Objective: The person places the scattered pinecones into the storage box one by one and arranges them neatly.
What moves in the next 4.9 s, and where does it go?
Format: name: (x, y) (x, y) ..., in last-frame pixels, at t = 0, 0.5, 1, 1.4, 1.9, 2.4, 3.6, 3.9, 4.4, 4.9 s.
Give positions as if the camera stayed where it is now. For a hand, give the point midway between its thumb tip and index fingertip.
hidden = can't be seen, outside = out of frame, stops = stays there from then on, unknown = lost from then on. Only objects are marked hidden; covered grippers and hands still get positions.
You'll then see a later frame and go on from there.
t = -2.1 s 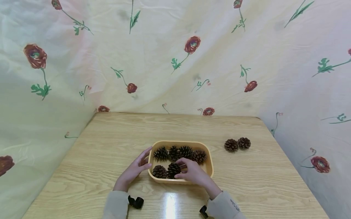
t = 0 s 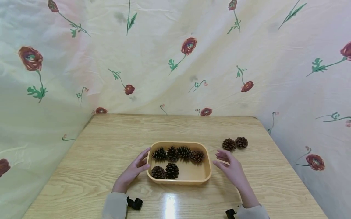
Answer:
brown pinecone: (229, 145) (229, 145) (229, 145) (229, 145) (228, 145) (227, 146) (224, 146) (222, 147) (219, 147) (215, 150)
right hand: (224, 155) (235, 150) (241, 146) (241, 144) (239, 145) (239, 145) (237, 146) (234, 147) (231, 148) (228, 150)

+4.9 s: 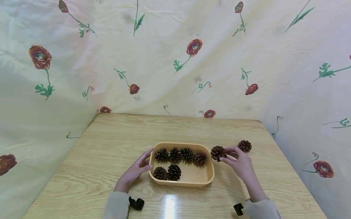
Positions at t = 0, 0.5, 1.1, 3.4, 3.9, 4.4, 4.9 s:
brown pinecone: (218, 153) (211, 157) (199, 163) (189, 171) stops
right hand: (231, 154) (224, 157) (212, 164) (201, 169) (200, 170) (206, 165) (219, 159)

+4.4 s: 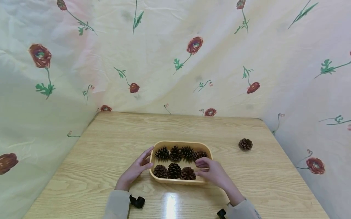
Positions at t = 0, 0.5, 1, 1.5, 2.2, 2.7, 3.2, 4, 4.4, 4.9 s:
right hand: (205, 168) (218, 162) (228, 160) (237, 157) (248, 152) (254, 149) (259, 145) (258, 143) stops

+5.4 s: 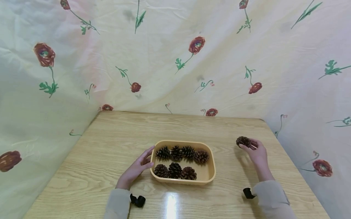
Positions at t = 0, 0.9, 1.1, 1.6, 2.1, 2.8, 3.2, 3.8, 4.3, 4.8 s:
brown pinecone: (243, 142) (230, 146) (227, 147) (222, 151) (215, 157) (207, 163) (207, 164) (207, 167) stops
right hand: (254, 141) (242, 145) (238, 146) (232, 151) (225, 157) (218, 163) (217, 165) (216, 167) (215, 168) (214, 170)

